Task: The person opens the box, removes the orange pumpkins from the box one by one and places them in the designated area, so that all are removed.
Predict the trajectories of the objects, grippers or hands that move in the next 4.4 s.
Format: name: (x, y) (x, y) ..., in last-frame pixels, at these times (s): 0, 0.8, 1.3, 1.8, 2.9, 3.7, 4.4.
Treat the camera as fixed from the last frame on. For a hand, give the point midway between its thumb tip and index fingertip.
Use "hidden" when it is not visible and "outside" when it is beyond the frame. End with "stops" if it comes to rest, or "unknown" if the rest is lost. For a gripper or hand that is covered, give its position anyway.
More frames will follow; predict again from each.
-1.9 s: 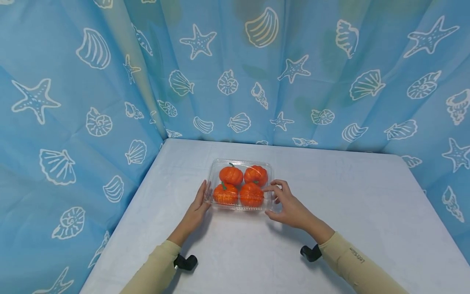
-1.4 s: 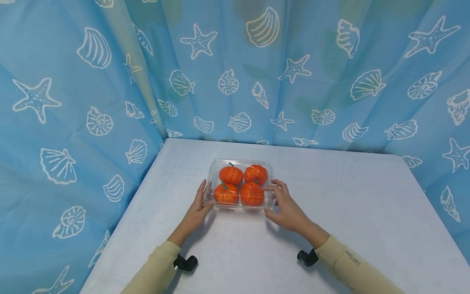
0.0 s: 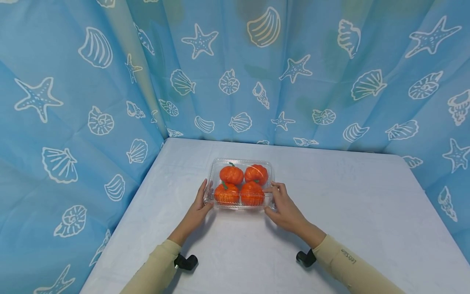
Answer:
right hand: (266, 197) (266, 196) (267, 197) (267, 197) (271, 198) (274, 184) (277, 176)

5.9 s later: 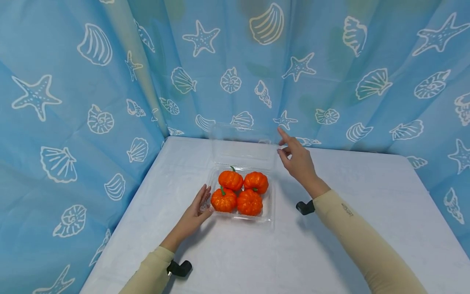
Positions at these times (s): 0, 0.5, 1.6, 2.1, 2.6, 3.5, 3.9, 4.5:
right hand: (280, 140) (281, 140) (277, 156) (276, 163) (276, 162) (273, 163) (263, 173) (257, 182)

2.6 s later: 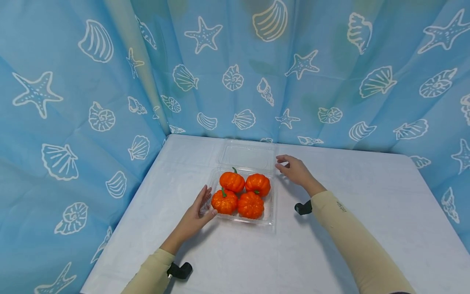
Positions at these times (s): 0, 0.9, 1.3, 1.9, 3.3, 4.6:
small orange pumpkin: (258, 185) (258, 185) (258, 185) (258, 185) (260, 183) (269, 175)
right hand: (278, 161) (275, 162) (265, 172) (259, 181) (262, 180) (275, 171)

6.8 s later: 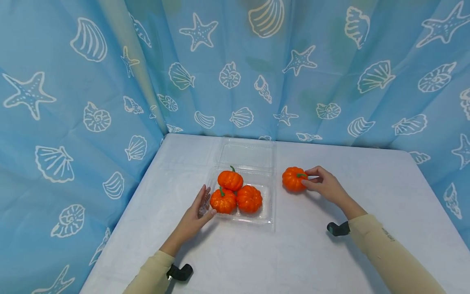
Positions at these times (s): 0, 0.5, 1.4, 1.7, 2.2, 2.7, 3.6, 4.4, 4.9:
right hand: (304, 176) (303, 175) (306, 174) (307, 171) (300, 165) (287, 163) (257, 174) (246, 193) (246, 196)

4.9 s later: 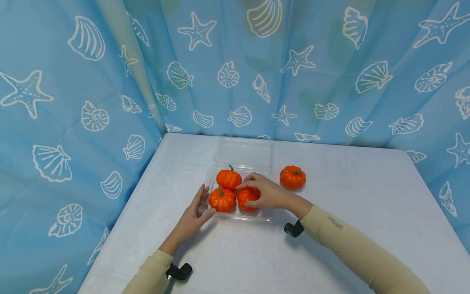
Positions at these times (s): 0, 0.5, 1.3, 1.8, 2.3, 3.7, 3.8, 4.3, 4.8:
small orange pumpkin: (248, 198) (253, 197) (250, 197) (255, 198) (257, 199) (255, 193) (255, 192) (262, 186) (272, 182)
right hand: (245, 195) (252, 196) (249, 195) (254, 195) (255, 196) (258, 190) (259, 189) (268, 184) (279, 180)

